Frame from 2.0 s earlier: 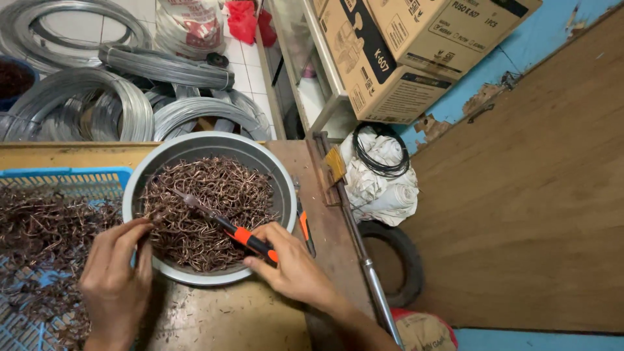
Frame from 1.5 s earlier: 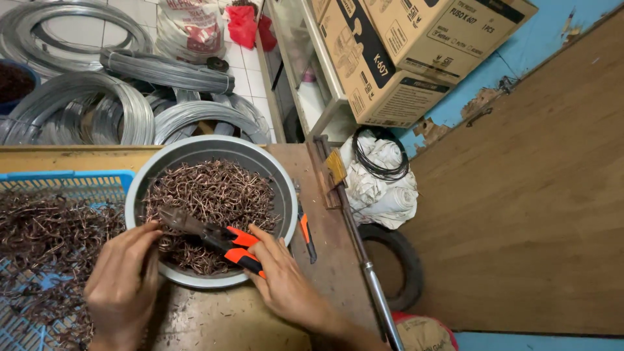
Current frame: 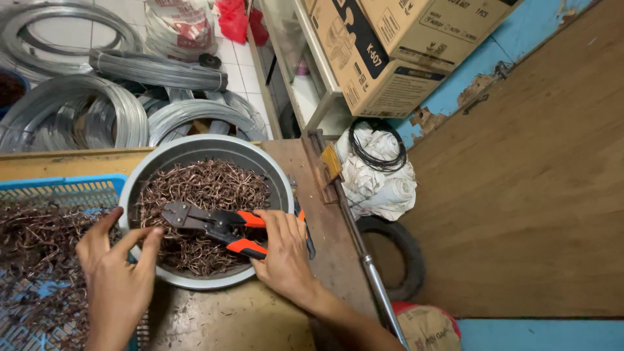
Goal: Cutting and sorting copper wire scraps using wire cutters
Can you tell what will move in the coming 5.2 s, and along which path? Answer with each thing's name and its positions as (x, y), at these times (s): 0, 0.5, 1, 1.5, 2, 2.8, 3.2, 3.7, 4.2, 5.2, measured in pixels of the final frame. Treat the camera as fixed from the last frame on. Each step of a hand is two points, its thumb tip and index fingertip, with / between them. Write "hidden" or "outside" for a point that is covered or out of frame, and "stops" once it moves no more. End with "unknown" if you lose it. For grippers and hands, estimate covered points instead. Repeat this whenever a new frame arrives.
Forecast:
orange and black wire cutters: (218, 224) (213, 222) (220, 219) (223, 210) (227, 208) (224, 212) (224, 213) (225, 213) (222, 214) (220, 181)
small copper wire piece: (159, 223) (158, 222) (166, 220) (171, 211) hidden hidden hidden hidden hidden hidden
small copper wire piece: hidden hidden hidden hidden hidden hidden (83, 216) (100, 219) (85, 231) (183, 226)
left hand: (160, 235)/(157, 234) (160, 230)/(147, 227) (170, 228)/(163, 231) (166, 215)/(158, 221) (169, 226)/(153, 219) (112, 227)/(105, 226) (80, 224)/(77, 221) (91, 225)/(94, 231) (91, 237)/(86, 260) (173, 239)/(176, 229)
right hand: (251, 257)/(257, 213) (243, 253)/(255, 211) (249, 236)/(254, 211) (257, 230)/(267, 216) (257, 227)/(263, 220) (248, 221)/(251, 213) (252, 221)/(252, 213) (247, 225)/(252, 213) (248, 221)/(252, 214) (192, 223)/(203, 214)

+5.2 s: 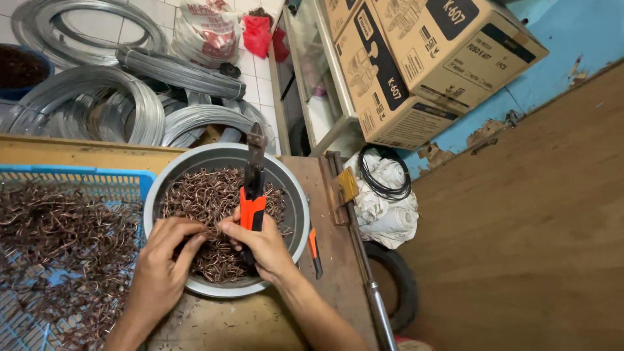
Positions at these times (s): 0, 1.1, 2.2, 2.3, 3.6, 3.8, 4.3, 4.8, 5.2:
orange and black wire cutters: (253, 190) (257, 201) (271, 209) (260, 212) (248, 204) (248, 205) (255, 206) (266, 210) (251, 218)
small copper wire piece: (213, 229) (199, 217) (201, 212) (203, 210) (204, 200) (204, 199) (214, 200) hidden hidden
left hand: (203, 240)/(205, 231) (192, 232)/(194, 216) (194, 229)/(196, 211) (193, 228)/(197, 210) (180, 221)/(200, 205) (175, 219)/(200, 203) (191, 215)/(209, 201) (199, 222)/(216, 204) (184, 262)/(177, 232)
right hand: (222, 227)/(232, 220) (270, 234)/(273, 197) (284, 271)/(262, 213) (292, 255)/(270, 231) (288, 232)/(283, 197) (283, 219)/(283, 205) (294, 231)/(289, 212) (291, 237)/(297, 224) (271, 246)/(274, 229)

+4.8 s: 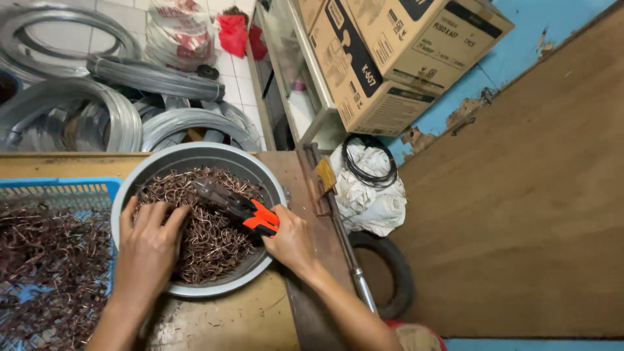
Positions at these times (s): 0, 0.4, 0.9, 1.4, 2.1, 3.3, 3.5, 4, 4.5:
orange and black wire cutters: (240, 207) (224, 216) (216, 218) (217, 218) (220, 215) (141, 219) (176, 204) (222, 206) (209, 236)
small copper wire piece: hidden hidden hidden hidden (75, 259) (138, 245) (124, 237) (135, 223) (143, 218)
left hand: (167, 225)/(183, 205) (155, 267)/(143, 237) (103, 305)/(80, 293) (97, 305)/(80, 296) (70, 263)/(67, 265) (130, 248)/(143, 243) (117, 240)/(127, 235) (126, 227)/(134, 222) (135, 227)/(143, 214)
right hand: (268, 232)/(273, 218) (248, 243)/(249, 225) (244, 241)/(244, 228) (246, 243)/(244, 226) (245, 245)/(246, 231) (171, 240)/(165, 219) (219, 236)/(200, 202) (230, 247)/(232, 235) (244, 281)/(225, 265)

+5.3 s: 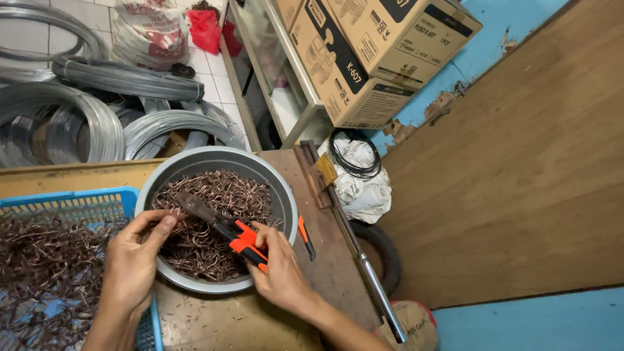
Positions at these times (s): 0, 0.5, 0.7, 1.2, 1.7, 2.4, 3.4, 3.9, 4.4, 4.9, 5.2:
orange and black wire cutters: (227, 229) (237, 221) (240, 219) (238, 215) (251, 214) (246, 221) (242, 222) (241, 223) (237, 227) (254, 221) (256, 224)
small copper wire piece: (179, 214) (190, 217) (194, 216) (190, 207) hidden hidden hidden hidden hidden hidden hidden
small copper wire piece: hidden hidden hidden hidden hidden hidden (117, 237) (126, 243) (134, 236) (172, 230) (186, 229)
left hand: (175, 220)/(176, 212) (185, 225)/(188, 215) (188, 226)/(196, 226) (183, 216)/(190, 213) (209, 224)/(204, 213) (95, 259)/(79, 231) (116, 247)/(114, 238) (124, 248)/(114, 240) (131, 246)/(116, 232) (169, 243)/(164, 226) (179, 242)/(178, 223)
right hand: (253, 264)/(258, 248) (255, 250)/(264, 219) (265, 245)/(269, 216) (266, 237)/(266, 218) (272, 236)/(277, 227) (269, 242)/(267, 226) (268, 243)/(266, 223) (267, 239)/(266, 224) (276, 246)/(273, 238) (264, 250)/(268, 248) (267, 256)/(258, 245)

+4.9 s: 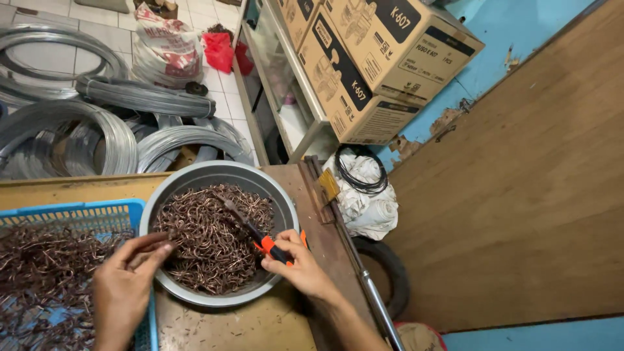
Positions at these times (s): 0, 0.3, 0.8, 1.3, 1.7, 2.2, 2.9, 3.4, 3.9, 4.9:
orange and black wire cutters: (253, 232) (255, 235) (248, 240) (244, 242) (243, 242) (246, 237) (247, 230) (260, 223) (250, 233) (246, 231)
small copper wire piece: (174, 240) (186, 239) (198, 239) (202, 240) (198, 238) (205, 238) (208, 232) hidden hidden hidden
left hand: (170, 252)/(166, 235) (179, 251)/(179, 233) (195, 251)/(189, 236) (194, 251)/(190, 239) (192, 248)/(188, 236) (199, 253)/(193, 236) (199, 241)/(199, 234) (218, 242)/(215, 221) (102, 276)/(87, 256) (103, 274)/(100, 266)
right hand: (263, 262)/(268, 259) (264, 267)/(256, 256) (272, 274)/(262, 253) (258, 276)/(260, 258) (276, 274)/(269, 258) (280, 263)/(273, 228) (281, 247)/(277, 234) (282, 240)/(284, 234) (271, 245)/(270, 234) (271, 246)/(274, 225)

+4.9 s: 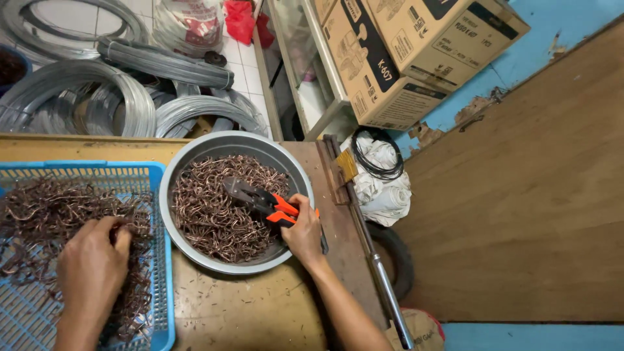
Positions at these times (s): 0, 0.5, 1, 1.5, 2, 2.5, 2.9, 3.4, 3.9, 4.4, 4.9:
orange and black wire cutters: (263, 204) (273, 209) (263, 217) (254, 222) (249, 227) (259, 216) (258, 212) (261, 202) (276, 195) (250, 204) (235, 212)
small copper wire piece: (128, 222) (172, 212) (182, 217) (203, 212) (203, 213) (212, 205) (212, 202) (217, 193) hidden hidden hidden
left hand: (124, 232)/(122, 224) (154, 229)/(167, 211) (173, 220)/(188, 221) (193, 215)/(205, 229) (195, 222)/(204, 237) (196, 226)/(203, 208) (202, 223)/(207, 206) (201, 210)/(212, 195) (203, 211)/(226, 191) (119, 233)/(118, 209) (90, 235)/(92, 232)
right hand: (287, 221)/(292, 201) (273, 230)/(286, 232) (275, 252)/(283, 243) (287, 258)/(272, 238) (286, 264)/(276, 242) (297, 251)/(296, 208) (281, 242)/(291, 204) (296, 225)/(292, 210) (294, 218)/(299, 212) (265, 223)/(262, 205) (264, 219)/(260, 207)

